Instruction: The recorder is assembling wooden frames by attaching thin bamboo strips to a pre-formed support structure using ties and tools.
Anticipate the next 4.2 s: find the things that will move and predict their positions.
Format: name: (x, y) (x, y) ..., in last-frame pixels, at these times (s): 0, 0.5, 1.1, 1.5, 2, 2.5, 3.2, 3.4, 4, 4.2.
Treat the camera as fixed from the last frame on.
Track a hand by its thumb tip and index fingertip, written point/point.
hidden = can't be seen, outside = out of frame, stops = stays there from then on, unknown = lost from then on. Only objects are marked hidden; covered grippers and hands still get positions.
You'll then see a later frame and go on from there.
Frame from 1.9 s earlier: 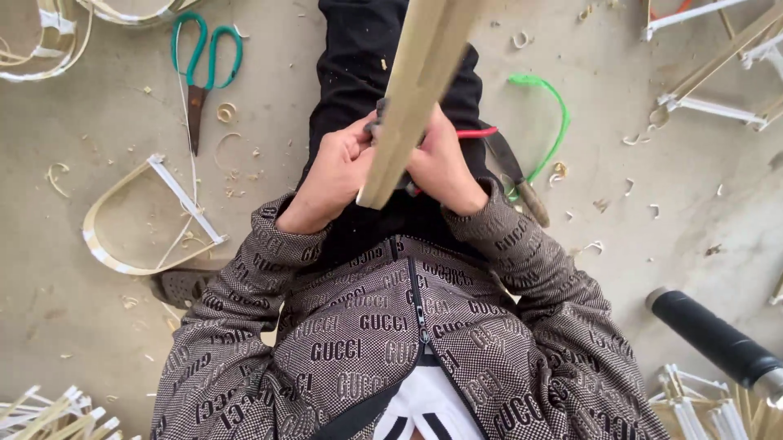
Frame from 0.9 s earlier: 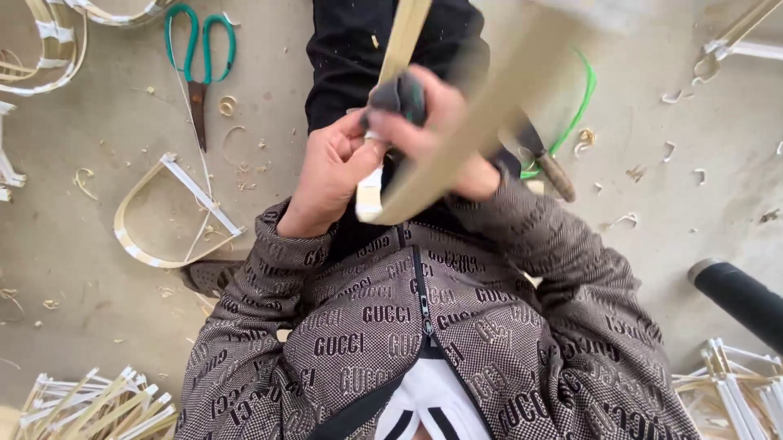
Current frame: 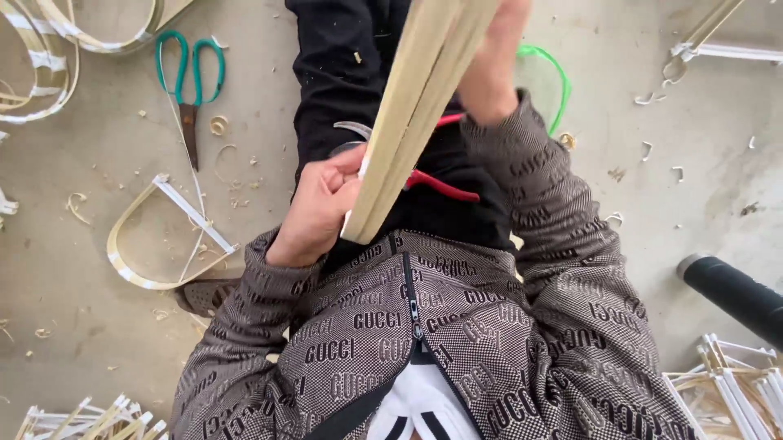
D-shaped bamboo frame with white-wrapped crossbar: (410, 110) (432, 114) (387, 110) (452, 178) (207, 127) (388, 172) (366, 96) (400, 93) (291, 95) (311, 93)
crumpled grey cloth glove: hidden hidden (356, 113) (448, 2) (428, 86) (386, 50) (370, 33) (365, 28) (504, 11) (438, 68)
left hand: (378, 176)/(394, 142) (372, 189)/(385, 155) (359, 188)/(371, 154) (346, 128)/(384, 113) (199, 139)/(259, 136) (312, 205)/(351, 183) (356, 167)/(374, 126) (372, 163)/(384, 163) (331, 173)/(363, 171) (349, 182)/(371, 175)
right hand: (423, 6)/(422, 6) outside (366, 98)/(366, 98) outside (419, 68)/(401, 38) (375, 55)/(378, 44) (396, 52)/(403, 39) (381, 55)/(381, 47) (480, 8)/outside (440, 49)/(424, 13)

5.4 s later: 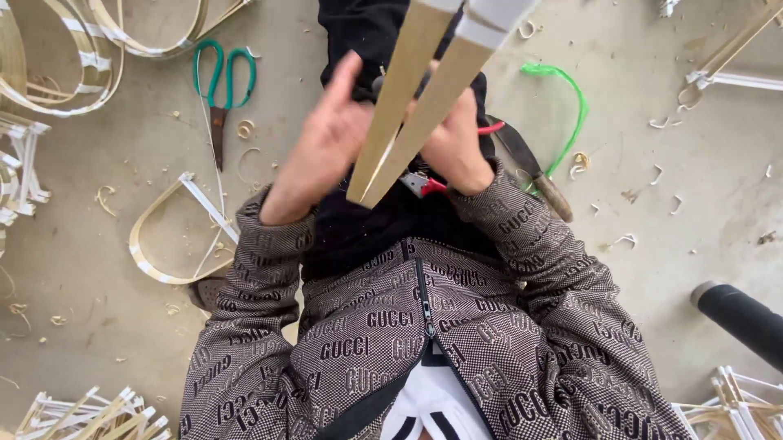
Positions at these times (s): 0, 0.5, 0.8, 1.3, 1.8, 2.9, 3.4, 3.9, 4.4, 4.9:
D-shaped bamboo frame with white-wrapped crossbar: (410, 104) (434, 112) (414, 105) (375, 109) (430, 104) (395, 117) (372, 106) (416, 125) (408, 156) (346, 206)
crumpled grey cloth glove: hidden (429, 22) (439, 35) (454, 56) hidden (445, 76) (421, 98) (395, 65) (474, 28) (439, 75)
left hand: (347, 106)/(367, 54) (395, 160)/(410, 126) (394, 153)/(408, 124) (392, 144)/(400, 115) (392, 170)/(408, 145) (382, 199)/(393, 171) (367, 193)/(374, 182) (376, 181)/(391, 149) (352, 203)/(370, 166) (348, 113)/(352, 70)
right hand: (401, 96)/(398, 77) (428, 51)/(420, 49) (419, 70)/(421, 55) (417, 62)/(419, 57) (478, 10)/(467, 11) (435, 60)/(424, 51) (410, 93)/(399, 96) (419, 76)/(409, 56) (474, 36)/(454, 24) (411, 94)/(397, 51)

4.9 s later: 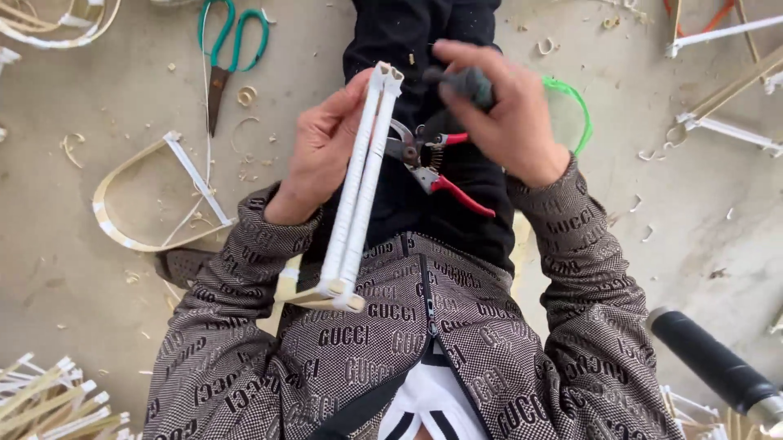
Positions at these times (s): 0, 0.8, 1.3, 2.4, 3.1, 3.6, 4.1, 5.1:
D-shaped bamboo frame with white-wrapped crossbar: (355, 202) (351, 239) (376, 247) (279, 203) (392, 258) (384, 250) (385, 224) (385, 241)
crumpled grey cloth glove: (465, 88) (433, 63) stops
red-handled pruning shears: (431, 159) (496, 129) (560, 105) (430, 141) stops
left hand: (373, 109)/(382, 67) (358, 138)/(379, 117) (390, 146)/(408, 129) (403, 130)/(433, 95) (425, 155)/(440, 135) (408, 138)/(420, 119) (420, 126)/(413, 111) (425, 179)/(414, 159)
right hand: (439, 101)/(435, 57) (487, 142)/(493, 96) (511, 123)/(525, 71) (430, 129)/(436, 102) (462, 150)/(465, 132) (470, 134)/(452, 128) (455, 93)/(456, 97) (456, 166)/(452, 138)

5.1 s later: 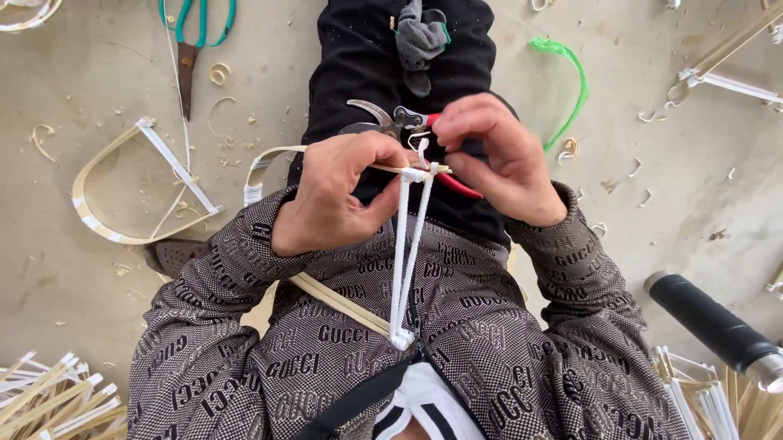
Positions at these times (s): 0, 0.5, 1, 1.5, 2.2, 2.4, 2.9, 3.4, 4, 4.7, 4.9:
D-shaped bamboo frame with white-wrapped crossbar: (373, 251) (376, 254) (380, 255) (381, 250) (384, 255) (384, 249) (385, 252) (385, 253) (390, 257) (388, 241) (387, 235)
left hand: (413, 181)/(401, 162) (425, 181)/(417, 161) (429, 181)/(418, 164) (431, 179)/(416, 162) (463, 237)/(431, 172) (457, 220)/(419, 165) (456, 209)/(437, 166) (453, 207)/(440, 171) (461, 226)/(450, 169) (449, 166)/(461, 159) (453, 161)/(466, 149)
right hand: (447, 162)/(442, 135) (458, 184)/(465, 166) (460, 175)/(464, 165) (462, 177)/(466, 166) (476, 180)/(470, 153) (499, 218)/(515, 195) (475, 158)/(484, 148) (453, 134)/(467, 132) (461, 128)/(470, 131) (458, 129)/(458, 134) (462, 120)/(465, 128)

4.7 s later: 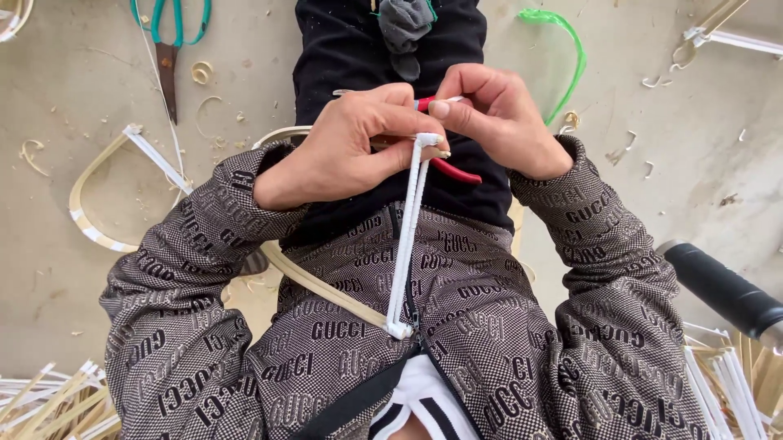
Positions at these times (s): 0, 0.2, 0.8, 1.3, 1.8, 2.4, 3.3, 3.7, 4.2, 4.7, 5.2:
D-shaped bamboo frame with white-wrapped crossbar: (373, 232) (371, 226) (367, 233) (367, 248) (369, 240) (374, 239) (371, 210) (371, 212) (357, 213) (362, 226) (367, 249)
left hand: (431, 149)/(443, 140) (434, 143)/(447, 130) (400, 148)/(411, 136) (403, 160)/(403, 152) (409, 155)/(415, 138) (402, 147)/(404, 137) (393, 105)/(408, 96) (393, 110)/(413, 102) (384, 98)/(401, 88) (391, 118)/(402, 106) (408, 144)/(406, 137)
right hand: (440, 108)/(441, 114) (443, 98)/(449, 107) (436, 195)/(433, 197) (432, 119)/(427, 143) (476, 107)/(469, 136) (466, 106)/(461, 134) (413, 107)/(434, 106) (418, 103)/(435, 107) (409, 111)/(418, 79) (431, 166)/(424, 157) (425, 81)/(420, 108)

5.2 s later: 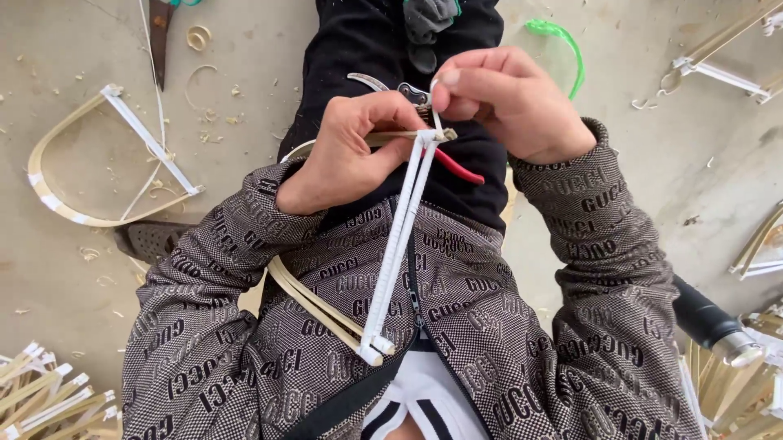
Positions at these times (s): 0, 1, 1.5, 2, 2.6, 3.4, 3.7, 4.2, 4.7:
D-shaped bamboo frame with white-wrapped crossbar: (373, 244) (372, 220) (382, 216) (377, 207) (365, 230) (371, 237) (379, 243) (373, 243) (373, 249)
left hand: (424, 142)/(424, 136) (412, 105)/(432, 92) (414, 102)/(435, 88) (403, 93)/(424, 78) (405, 107)/(424, 90) (418, 119)/(431, 104) (419, 132)/(440, 117) (412, 122)/(431, 103) (423, 129)/(439, 117)
right hand: (450, 82)/(441, 109) (445, 92)/(458, 84) (440, 90)/(449, 88) (444, 91)/(450, 82) (444, 117)/(449, 100) (454, 98)/(457, 94) (446, 88)/(454, 86) (452, 121)/(456, 112) (457, 97)/(462, 94)

